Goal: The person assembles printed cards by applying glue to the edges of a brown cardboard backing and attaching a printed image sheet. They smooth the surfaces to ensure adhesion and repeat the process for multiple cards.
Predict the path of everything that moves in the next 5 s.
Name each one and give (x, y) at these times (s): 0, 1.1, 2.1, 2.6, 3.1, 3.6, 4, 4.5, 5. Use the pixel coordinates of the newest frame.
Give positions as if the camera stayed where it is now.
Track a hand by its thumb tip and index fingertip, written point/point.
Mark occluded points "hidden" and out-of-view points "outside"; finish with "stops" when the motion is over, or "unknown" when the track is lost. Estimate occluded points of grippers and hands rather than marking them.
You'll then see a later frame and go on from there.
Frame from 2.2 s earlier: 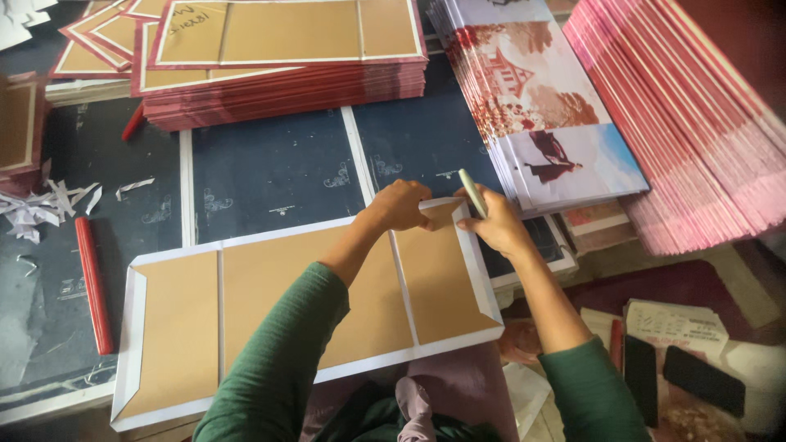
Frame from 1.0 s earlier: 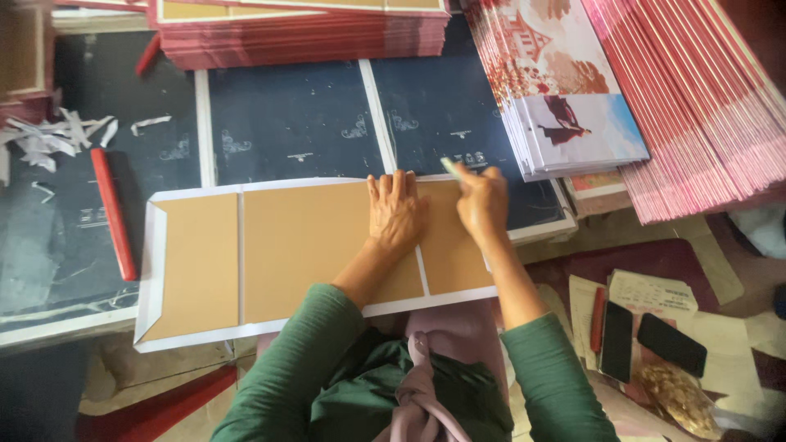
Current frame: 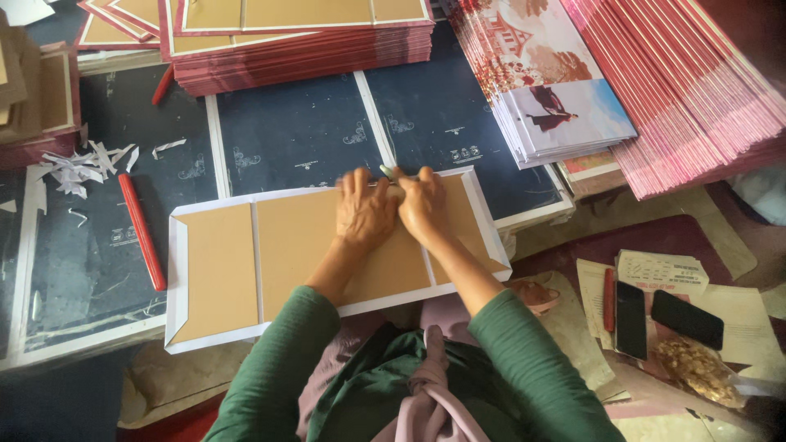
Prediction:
printed tri-fold card with brown cardboard backing: (338, 254) (333, 252) (336, 250) (339, 248) (340, 248) (337, 245) (340, 254) (327, 168) (312, 190)
pale green bone folder: (395, 178) (372, 170) (281, 208) (249, 205) (182, 216) (407, 143) (469, 139) (488, 154) (496, 159)
left hand: (396, 200)/(383, 192) (347, 213)/(327, 190) (286, 240)/(252, 200) (253, 247)/(209, 209) (154, 240)/(138, 219) (240, 231)/(219, 197) (338, 238)/(323, 188) (316, 168)/(283, 138) (342, 149)/(328, 115)
right hand: (408, 191)/(394, 173) (384, 183)/(371, 161) (298, 231)/(276, 205) (275, 221)/(249, 200) (176, 211)/(202, 215) (403, 145)/(410, 147) (461, 151)/(466, 130) (496, 160)/(494, 151) (506, 173)/(505, 160)

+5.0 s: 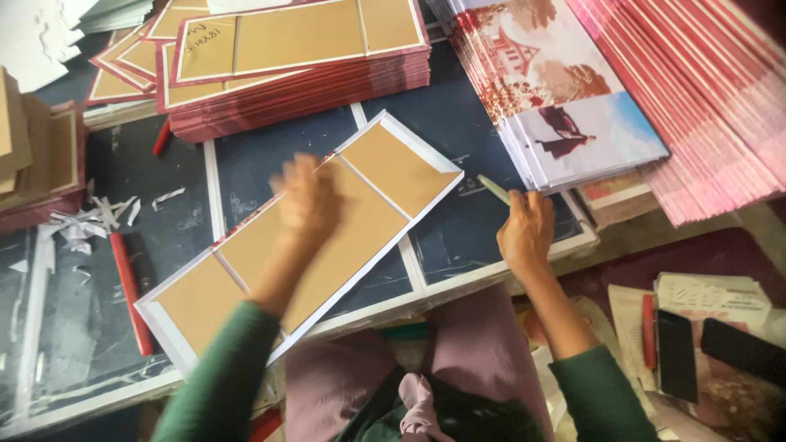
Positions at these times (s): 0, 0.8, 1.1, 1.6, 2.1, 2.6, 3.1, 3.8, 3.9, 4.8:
printed tri-fold card with brown cardboard backing: (307, 239) (299, 251) stops
pale green bone folder: (501, 194) (448, 165) (440, 175) (450, 163) (468, 146) (457, 158) (461, 154) (444, 173) stops
left hand: (337, 194)/(319, 162) (429, 208)/(399, 185) (414, 228)/(385, 197) (401, 229)/(380, 210) (451, 179)/(411, 151) (443, 201)/(415, 174) (429, 203)/(429, 200) (450, 213)/(422, 182) (447, 200)/(420, 180) (426, 210)/(404, 178)
right hand: (514, 209)/(511, 196) (459, 171)/(444, 160) (457, 186)/(442, 174) (462, 171)/(448, 157) (478, 161)/(472, 142) (468, 165)/(460, 153) (470, 163)/(466, 148) (448, 184)/(453, 176) (446, 185)/(453, 172) (455, 176)/(441, 159)

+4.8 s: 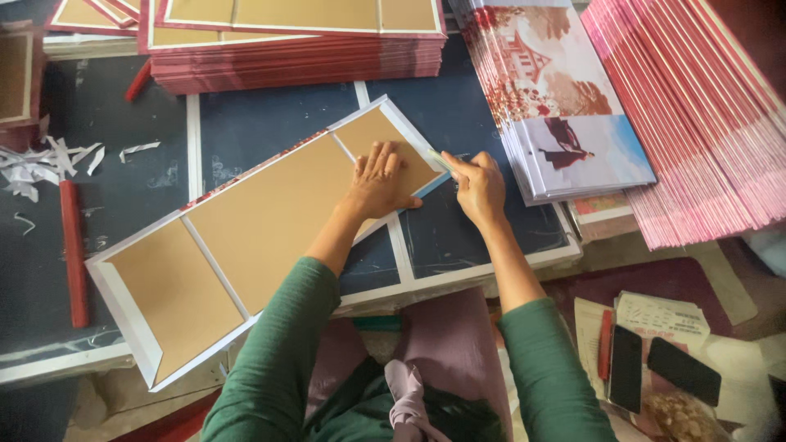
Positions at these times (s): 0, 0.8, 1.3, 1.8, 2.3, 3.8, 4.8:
printed tri-fold card with brown cardboard backing: (282, 227) (274, 220) (283, 216) (278, 216) (278, 220) (257, 228) (322, 220)
pale green bone folder: (446, 165) (429, 181) (359, 247) (374, 232) (338, 254) (266, 270) (520, 236)
left hand: (422, 204)/(404, 168) (384, 231)/(376, 180) (346, 255)/(344, 199) (298, 290)/(301, 222) (272, 300)/(275, 234) (136, 415)/(148, 294) (278, 272)/(281, 266)
right hand: (455, 173)/(445, 154) (442, 196)/(432, 178) (378, 263)/(358, 244) (397, 250)/(377, 231) (357, 273)/(339, 254) (287, 282)/(269, 268) (513, 246)/(519, 229)

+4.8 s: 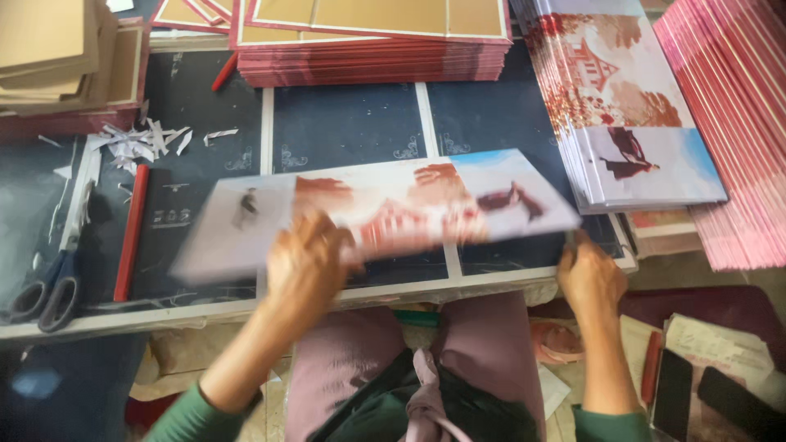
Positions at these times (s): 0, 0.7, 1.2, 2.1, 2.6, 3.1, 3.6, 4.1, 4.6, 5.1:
printed tri-fold card with brown cardboard backing: (387, 209) (381, 217) (380, 220) (395, 210) (391, 211) (390, 211) (401, 206) (390, 206) (391, 206) (374, 223)
pale green bone folder: (572, 241) (455, 157) (468, 222) (325, 184) (322, 183) (330, 221) (243, 260) (247, 286) (500, 124) (494, 185)
left hand: (344, 254)/(348, 247) (402, 273)/(430, 245) (403, 273)/(429, 245) (298, 237)/(277, 207) (296, 236)/(276, 207) (303, 248)/(281, 219) (372, 297)/(371, 297) (364, 288)/(365, 288) (366, 295)/(367, 274) (299, 261)/(267, 227)
right hand: (565, 250)/(572, 234) (455, 169)/(451, 152) (469, 239)/(466, 211) (323, 201)/(323, 177) (324, 199)/(322, 178) (339, 241)/(326, 211) (264, 248)/(233, 260) (262, 279)/(236, 290) (510, 131)/(503, 120) (506, 200)/(496, 178)

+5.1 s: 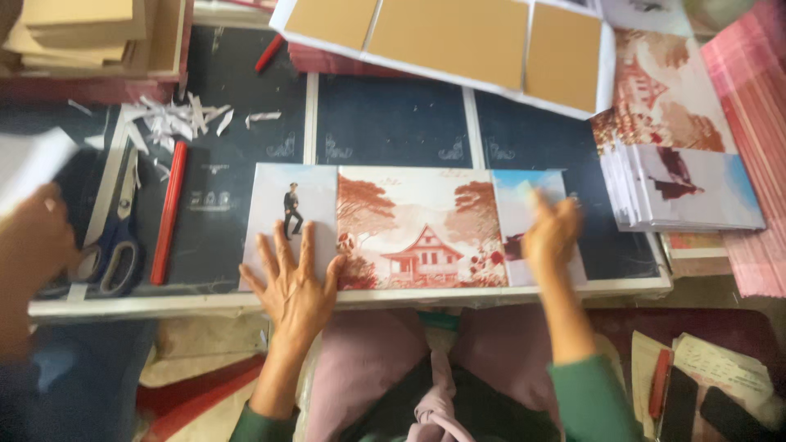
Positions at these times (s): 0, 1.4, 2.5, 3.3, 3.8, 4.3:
printed tri-fold card with brown cardboard backing: (418, 227) (447, 253) (462, 254) (464, 259) (464, 252) (453, 250)
pale green bone folder: (532, 196) (626, 330) (654, 268) (363, 171) (501, 221) (632, 309)
left hand: (339, 260)/(307, 222) (291, 250)/(285, 250) (341, 219)/(339, 218) (367, 231)/(370, 220) (352, 225)/(348, 237) (340, 240)/(315, 220)
right hand: (543, 213)/(535, 190) (602, 315)/(593, 320) (644, 279)/(660, 263) (398, 181)/(350, 168) (503, 261)/(508, 215) (606, 311)/(600, 308)

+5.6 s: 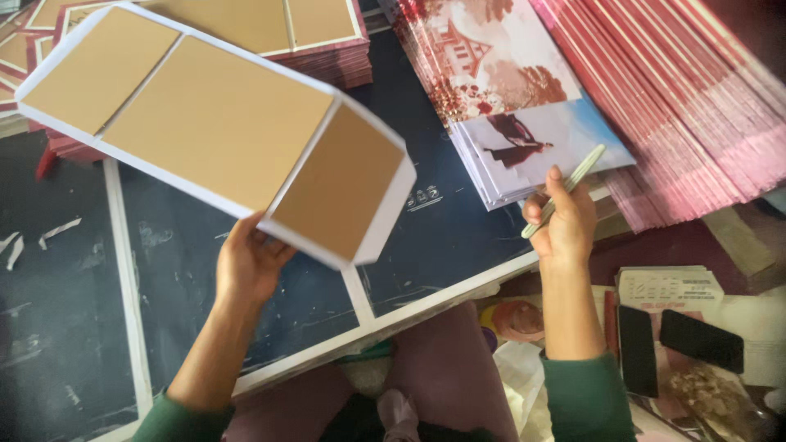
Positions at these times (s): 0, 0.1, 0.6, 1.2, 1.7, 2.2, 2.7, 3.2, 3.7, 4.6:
printed tri-fold card with brown cardboard backing: (219, 123) (208, 153) (231, 247) (212, 231) (247, 250) (239, 252) (231, 254) (257, 246) (233, 267) (271, 312)
pale green bone folder: (564, 190) (554, 204) (557, 310) (509, 292) (400, 258) (391, 253) (331, 354) (293, 357) (389, 354) (364, 232)
left hand: (260, 214)/(269, 212) (233, 250)/(245, 246) (249, 367)/(228, 312) (358, 282)/(367, 287) (374, 294)/(340, 269) (355, 338)/(329, 284) (320, 379)/(323, 292) (241, 244)/(220, 221) (155, 220)/(151, 216) (102, 293)/(102, 281)
right hand: (554, 166)/(557, 178) (550, 183)/(543, 195) (560, 295)/(540, 287) (508, 304)/(513, 291) (414, 263)/(391, 259) (409, 258)/(389, 248) (364, 361)/(311, 351) (329, 357)/(288, 351) (354, 365)/(368, 376) (363, 245)/(368, 228)

